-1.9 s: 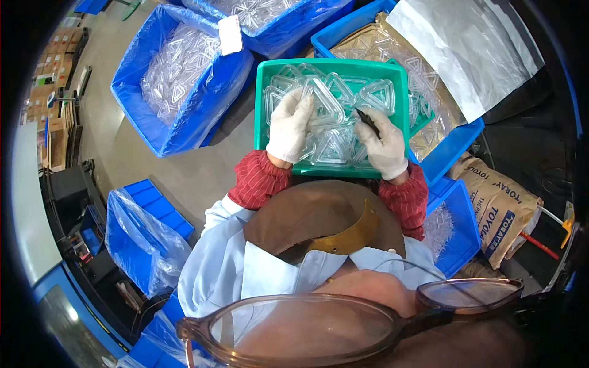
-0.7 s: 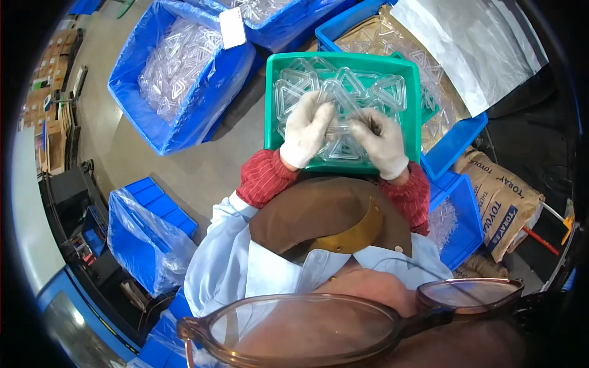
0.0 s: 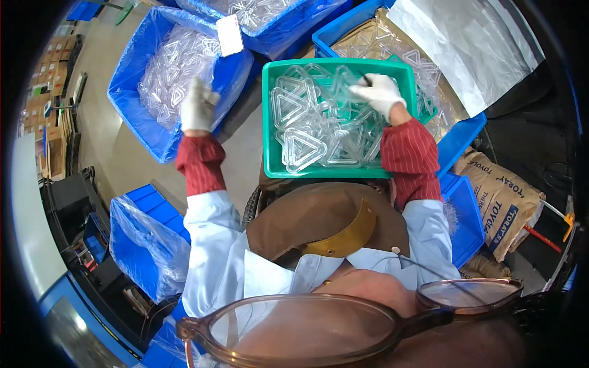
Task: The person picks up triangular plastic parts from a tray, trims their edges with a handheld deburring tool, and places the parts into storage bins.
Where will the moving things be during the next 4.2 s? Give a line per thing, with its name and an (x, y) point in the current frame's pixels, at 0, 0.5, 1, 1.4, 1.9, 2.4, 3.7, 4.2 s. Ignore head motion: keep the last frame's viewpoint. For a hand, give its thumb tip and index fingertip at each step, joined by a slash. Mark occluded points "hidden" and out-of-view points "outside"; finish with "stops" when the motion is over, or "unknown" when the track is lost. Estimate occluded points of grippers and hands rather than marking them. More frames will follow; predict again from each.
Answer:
black deburring tool: (367, 81) (384, 126) (360, 124) (374, 93) (374, 98) (396, 96) (361, 124) (352, 98)
clear plastic triangle: (347, 86) (329, 115) (329, 125) (363, 182) (326, 130) (285, 96) hidden hidden
clear plastic triangle: hidden hidden hidden hidden hidden (378, 99) (330, 118) (352, 185)
left hand: (191, 82)/(201, 80) (313, 94)/(323, 106) (306, 98)/(314, 115) (363, 166)/(359, 172) (320, 124)/(319, 117) (264, 86)/(268, 90) (315, 92)/(324, 106) (350, 158)/(352, 159)
right hand: (352, 95)/(358, 92) (363, 121)/(364, 101) (356, 130)/(352, 117) (368, 100)/(363, 95) (359, 99)/(364, 104) (387, 99)/(395, 97) (357, 130)/(350, 119) (347, 111)/(347, 104)

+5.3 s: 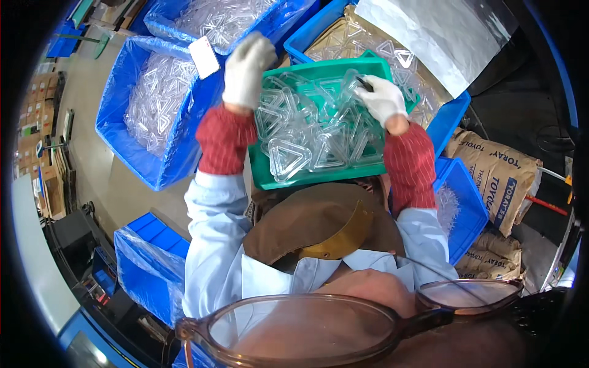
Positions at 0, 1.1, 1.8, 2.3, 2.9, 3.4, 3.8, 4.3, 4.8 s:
black deburring tool: (365, 85) (341, 126) (351, 89) (374, 88) (347, 100) (350, 110) (364, 121) (353, 126) (342, 132)
clear plastic triangle: (351, 91) (310, 114) (273, 123) hidden hidden hidden hidden hidden hidden
clear plastic triangle: hidden hidden hidden (360, 106) (311, 105) (315, 113) (310, 138) (315, 121) (314, 137)
left hand: (261, 45)/(263, 39) (292, 102)/(301, 104) (260, 115)/(269, 115) (168, 110)/(162, 112) (285, 106)/(295, 111) (311, 128)/(311, 125) (292, 120)/(313, 117) (289, 100)/(300, 118) (287, 110)/(303, 134)
right hand: (356, 89)/(362, 85) (338, 134)/(332, 122) (350, 94)/(352, 90) (363, 94)/(368, 88) (323, 98)/(322, 99) (328, 115)/(329, 109) (346, 122)/(339, 134) (448, 173)/(461, 168) (338, 140)/(334, 127)

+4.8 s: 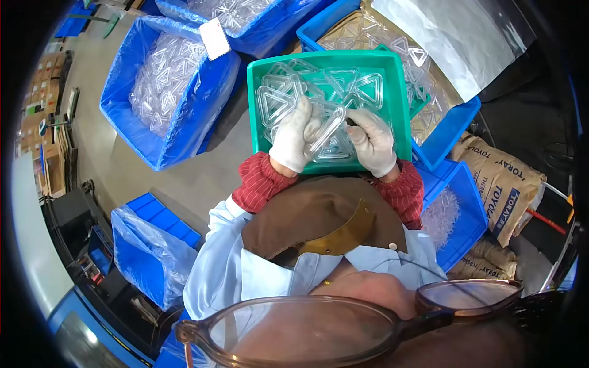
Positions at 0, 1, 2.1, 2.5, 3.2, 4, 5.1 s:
black deburring tool: (352, 121) (360, 94) (355, 122) (347, 113) (373, 92) (368, 78) (357, 104)
clear plastic triangle: (323, 124) (277, 37) hidden hidden hidden hidden hidden
clear plastic triangle: hidden hidden (327, 113) (316, 97) (325, 109) hidden hidden
clear plastic triangle: hidden hidden hidden hidden hidden (344, 89) (325, 105)
left hand: (298, 94)/(312, 120) (266, 44)/(270, 42) (311, 94)/(327, 102) (303, 96)/(307, 93) (311, 108)/(320, 103) (171, 92)/(183, 88) (311, 98)/(309, 94)
right hand: (348, 129)/(344, 116) (340, 91)/(347, 88) (354, 112)/(339, 91) (345, 119)/(340, 107) (376, 98)/(373, 86) (351, 82)/(351, 75) (334, 115)/(331, 109)

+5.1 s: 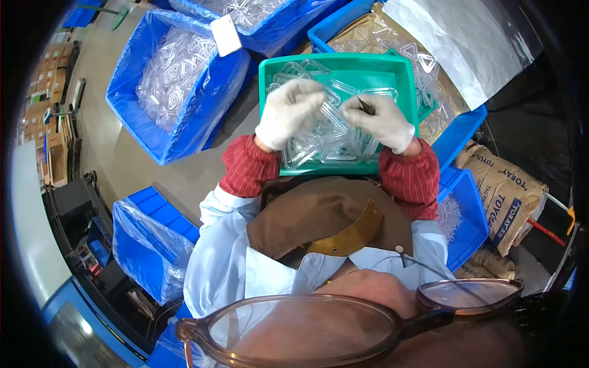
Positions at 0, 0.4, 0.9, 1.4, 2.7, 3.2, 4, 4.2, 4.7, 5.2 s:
black deburring tool: (366, 107) (360, 112) (352, 114) (357, 88) (378, 122) (347, 131) (353, 109) (384, 75) (383, 86) (383, 97)
clear plastic triangle: (335, 107) (327, 98) (322, 116) (336, 137) hidden hidden hidden hidden hidden hidden
clear plastic triangle: hidden hidden hidden hidden (344, 87) (310, 89) (327, 111) (354, 173) (211, 84) hidden
left hand: (321, 99)/(319, 95) (302, 91)/(315, 85) (292, 88)/(300, 121) (320, 112)/(327, 131) (154, 84)/(161, 79) (289, 83)/(310, 84) (320, 103)/(328, 105) (351, 167)/(361, 145) (205, 89)/(205, 87) (314, 89)/(312, 77)
right hand: (344, 116)/(340, 111) (340, 110)/(342, 106) (353, 118)/(342, 112) (344, 99)/(344, 90) (362, 114)/(359, 104) (327, 131)/(318, 114) (348, 114)/(348, 101) (381, 77)/(378, 69) (350, 98)/(356, 90) (356, 97)/(360, 97)

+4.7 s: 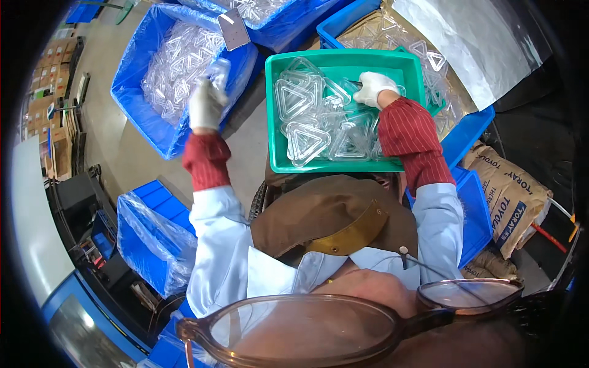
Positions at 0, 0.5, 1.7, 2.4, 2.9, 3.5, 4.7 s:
black deburring tool: (393, 85) (392, 96) (356, 114) (377, 94) (356, 114) (379, 103) (367, 121)
clear plastic triangle: hidden (348, 98) (327, 97) (341, 111) (325, 98) (341, 101) (324, 99)
left hand: (211, 85)/(212, 82) (323, 86)/(321, 74) (310, 89)/(316, 89) (333, 104)/(334, 105) (310, 91)/(316, 94) (331, 102)/(326, 87) (301, 83)/(314, 95)
right hand: (358, 96)/(364, 87) (365, 95)/(369, 95) (351, 122)/(349, 108) (356, 99)/(350, 104) (351, 121)/(350, 109) (349, 107)/(352, 91) (342, 112)/(350, 95)

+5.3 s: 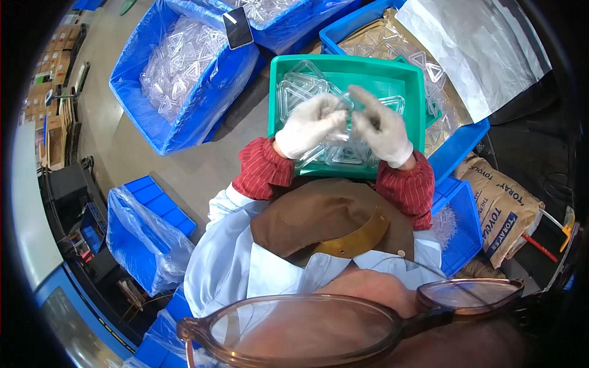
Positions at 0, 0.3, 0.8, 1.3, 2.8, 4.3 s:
black deburring tool: (373, 121) (377, 119) (370, 126) (356, 121) (376, 92) (379, 117)
clear plastic triangle: (338, 117) (350, 104) (328, 107) (329, 118) hidden hidden
clear plastic triangle: hidden hidden hidden hidden (343, 66) (347, 118)
left hand: (342, 115)/(344, 112) (329, 109)/(332, 99) (295, 86)/(312, 108) (300, 88)/(303, 121) (244, 78)/(256, 71) (344, 116)/(338, 91)
right hand: (355, 119)/(352, 92) (358, 108)/(370, 83) (352, 120)/(353, 93) (359, 128)/(346, 116) (357, 83)/(363, 78) (362, 97)/(361, 107)

